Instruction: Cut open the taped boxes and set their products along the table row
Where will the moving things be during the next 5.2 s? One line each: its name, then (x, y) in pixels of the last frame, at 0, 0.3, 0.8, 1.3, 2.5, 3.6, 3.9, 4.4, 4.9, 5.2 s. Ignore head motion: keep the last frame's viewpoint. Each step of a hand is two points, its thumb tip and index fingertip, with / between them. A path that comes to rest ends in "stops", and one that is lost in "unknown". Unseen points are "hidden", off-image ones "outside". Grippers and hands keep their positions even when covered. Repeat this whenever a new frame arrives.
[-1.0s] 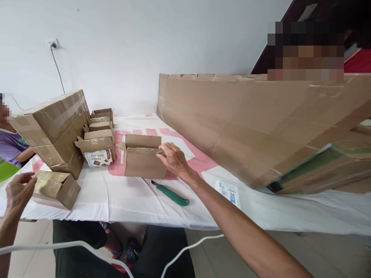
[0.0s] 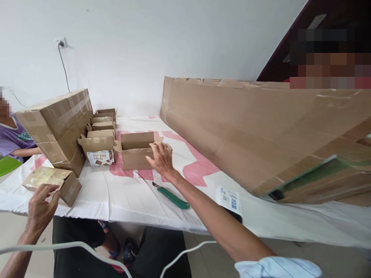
cardboard box with yellowish tape: (53, 185) (53, 185) (54, 186) (77, 190) (100, 192) (113, 197) (114, 198) (115, 200) stops
green utility knife: (172, 197) (172, 197) (172, 197) (172, 197) (172, 197) (164, 195) (163, 194) (113, 190) (79, 198) (76, 198)
left hand: (58, 191)/(59, 189) (59, 198)/(62, 196) (35, 176)/(30, 178) (58, 186)/(52, 183) (78, 188)/(77, 184) (92, 192)/(92, 190) (92, 199)/(94, 190) (92, 205)/(94, 190) stops
right hand: (148, 155)/(148, 146) (148, 155)/(147, 149) (149, 174)/(147, 172) (155, 189)/(153, 185) (133, 192)/(124, 185) (168, 198)/(169, 197) (168, 196)/(167, 195) (129, 188)/(124, 185) (108, 189)/(103, 192) (104, 187)/(107, 191)

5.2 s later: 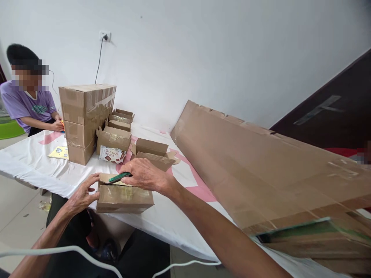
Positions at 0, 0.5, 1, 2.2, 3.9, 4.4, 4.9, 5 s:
cardboard box with yellowish tape: (124, 194) (123, 192) (124, 190) (122, 185) (148, 210) (145, 206) (136, 198) (134, 196)
green utility knife: (121, 177) (144, 173) (158, 178) (162, 193) hidden hidden (174, 199) (174, 199)
teal and pink wet wipes pack: hidden hidden hidden (119, 185) (140, 208) (136, 206) (130, 197) (128, 195)
left hand: (103, 193)/(106, 179) (103, 187)/(106, 175) (106, 185)/(107, 175) (110, 194)/(106, 160) (134, 210)/(131, 185) (129, 205)/(126, 181) (122, 188)/(119, 172) (116, 181)/(116, 168)
right hand: (123, 178)/(124, 182) (146, 174)/(146, 178) (166, 179)/(159, 180) (167, 198)/(166, 190) (177, 207)/(178, 200) (172, 203)/(171, 198) (165, 196)/(164, 192) (161, 196)/(163, 191)

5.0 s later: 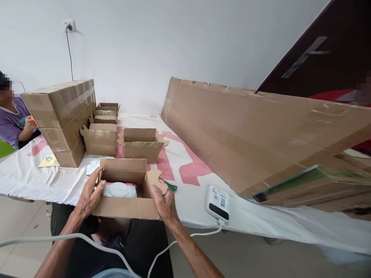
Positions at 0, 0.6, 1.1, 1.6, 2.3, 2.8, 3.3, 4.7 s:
white Super Meal packet: (95, 165) (95, 165) (99, 159) (104, 150) (102, 147) (102, 143) (101, 143) (98, 145)
left hand: (104, 181)/(104, 167) (92, 179)/(97, 179) (94, 170)/(100, 166) (96, 144)/(97, 143) (105, 155)/(105, 143) (105, 150)/(105, 139) (99, 150)/(104, 140) (110, 204)/(106, 171)
right hand: (153, 184)/(155, 178) (145, 189)/(143, 192) (134, 197)/(126, 189) (134, 199)/(128, 190) (133, 200)/(129, 191) (133, 201)/(129, 190) (132, 200)/(129, 190) (132, 193)/(126, 190)

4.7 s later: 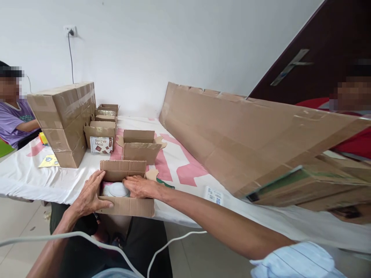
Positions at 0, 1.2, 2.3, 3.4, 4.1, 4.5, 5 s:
teal and pink wet wipes pack: (117, 190) hidden (121, 166) (115, 147) (114, 144) (114, 141) (114, 131)
left hand: (110, 203)/(106, 171) (108, 203)/(105, 171) (112, 175)/(109, 154) (108, 152)/(108, 143) (107, 147)/(107, 140) (107, 145)/(107, 137) (100, 136)/(107, 133)

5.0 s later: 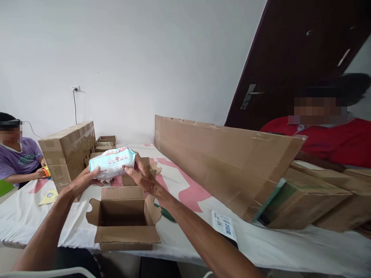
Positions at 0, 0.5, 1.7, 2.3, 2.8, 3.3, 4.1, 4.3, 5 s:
cardboard box with yellowish tape: (125, 220) (125, 220) (125, 220) (125, 220) (125, 220) (125, 220) (135, 219) stops
teal and pink wet wipes pack: (112, 164) (110, 152) (102, 184) (103, 183) (104, 177) (104, 176) stops
left hand: (101, 169)/(107, 165) (103, 160)/(101, 140) (97, 189)/(99, 178) (102, 188)/(108, 179) (104, 181)/(110, 173) (106, 181)/(110, 172) (112, 196)/(114, 195) (112, 192)/(112, 190) (125, 176)/(125, 179)
right hand: (124, 167)/(122, 153) (123, 167)/(122, 137) (143, 196)/(135, 189) (156, 186)/(152, 189) (155, 188)/(152, 192) (164, 200)/(162, 200) (172, 218)/(170, 216) (171, 216)/(169, 213) (170, 214)/(169, 211)

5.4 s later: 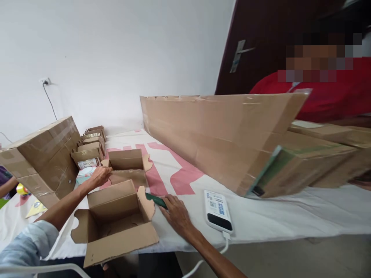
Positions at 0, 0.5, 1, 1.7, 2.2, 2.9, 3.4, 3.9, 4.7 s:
small open cardboard box: (127, 168) (126, 170) (125, 172) (125, 173) (119, 173) (114, 170) (100, 170) (88, 170) (88, 170)
teal and pink wet wipes pack: (86, 175) (86, 175) (86, 175) (91, 178) (90, 182) (88, 186) (86, 198) (92, 189) (92, 176)
right hand: (161, 205)/(159, 200) (162, 207)/(161, 203) (137, 184)/(135, 176) (135, 181)/(132, 175) (127, 179)/(126, 175) (121, 175)/(121, 170) unknown

